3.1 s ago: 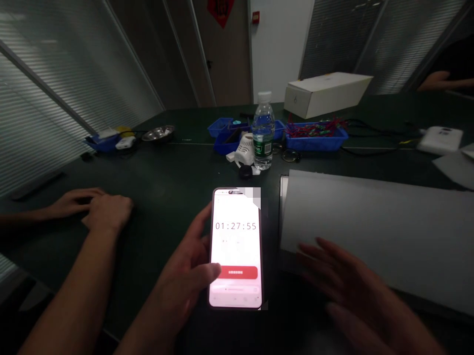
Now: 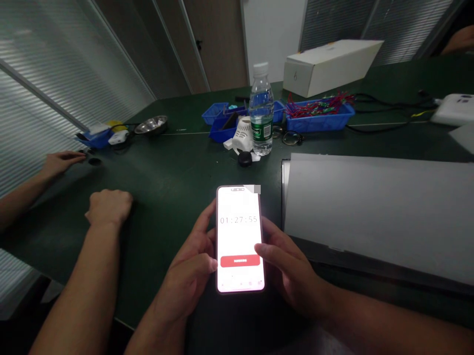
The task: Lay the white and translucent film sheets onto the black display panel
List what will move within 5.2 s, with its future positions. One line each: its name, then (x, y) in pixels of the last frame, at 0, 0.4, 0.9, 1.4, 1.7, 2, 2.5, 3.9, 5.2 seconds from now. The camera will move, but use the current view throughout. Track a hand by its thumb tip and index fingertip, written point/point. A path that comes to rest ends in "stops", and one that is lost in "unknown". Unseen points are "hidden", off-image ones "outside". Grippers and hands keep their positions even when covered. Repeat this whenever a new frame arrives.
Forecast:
smartphone with lit screen: (240, 239) (244, 253) (257, 259) (249, 253) (242, 246) (241, 246) (242, 247) (244, 246) (246, 247)
left hand: (221, 264)/(222, 201) (229, 267)/(228, 206) (245, 278)/(241, 211) (235, 271)/(232, 208) (223, 267)/(219, 205) (224, 267)/(220, 205) (224, 266)/(221, 205) (229, 266)/(224, 204) (230, 267)/(223, 205)
right hand: (253, 249)/(238, 222) (256, 232)/(252, 207) (270, 208)/(258, 199) (272, 225)/(258, 206) (247, 272)/(246, 216) (247, 270)/(247, 214) (248, 270)/(248, 214) (252, 275)/(251, 213) (258, 276)/(250, 215)

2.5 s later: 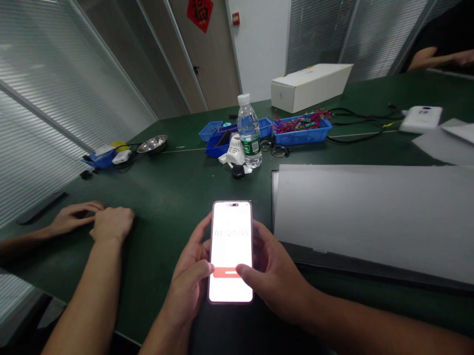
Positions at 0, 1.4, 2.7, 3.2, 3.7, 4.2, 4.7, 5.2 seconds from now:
right hand: (236, 272)/(236, 222) (239, 275)/(239, 221) (244, 276)/(238, 223) (243, 278)/(238, 224) (244, 280)/(239, 225) (245, 280)/(239, 224) (248, 278)/(238, 224) (251, 255)/(234, 233)

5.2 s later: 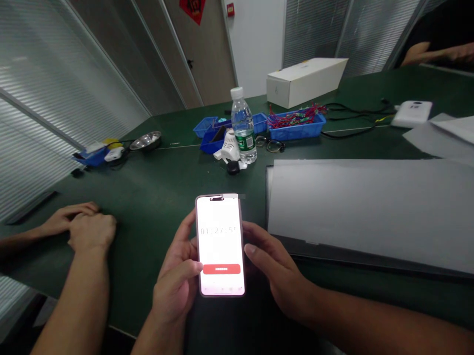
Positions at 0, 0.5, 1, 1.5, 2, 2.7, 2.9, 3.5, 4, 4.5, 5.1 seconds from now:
left hand: (206, 263)/(201, 211) (204, 265)/(201, 212) (202, 263)/(201, 212) (202, 263)/(201, 212) (202, 265)/(200, 212) (203, 264)/(200, 211) (204, 263)/(200, 211) (221, 262)/(201, 211) (225, 265)/(200, 210) stops

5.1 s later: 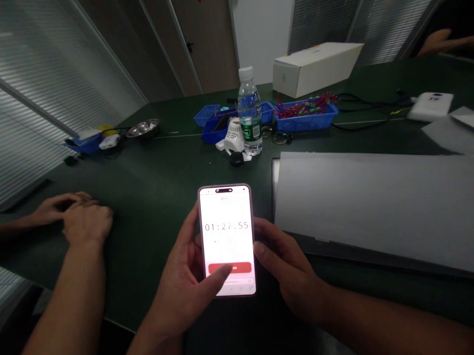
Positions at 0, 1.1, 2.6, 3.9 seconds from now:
smartphone with lit screen: (227, 241) (227, 241) (227, 240) (213, 229)
left hand: (233, 263)/(202, 203) (234, 261)/(202, 202) (232, 258)/(201, 203) (206, 227)/(203, 204)
right hand: (253, 248)/(240, 216) (253, 248)/(239, 217) (253, 247)/(238, 217) (257, 261)/(250, 222)

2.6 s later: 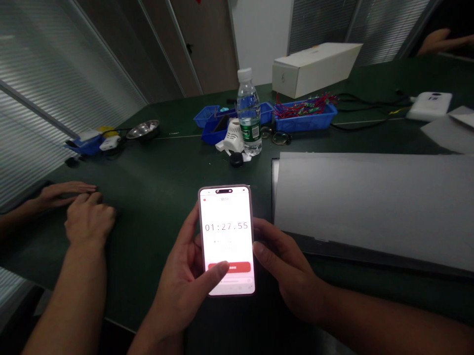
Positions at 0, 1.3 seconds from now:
smartphone with lit screen: (227, 241) (213, 230)
left hand: (232, 258)/(201, 203) (206, 227)/(203, 204)
right hand: (253, 247)/(237, 218) (257, 261)/(250, 222)

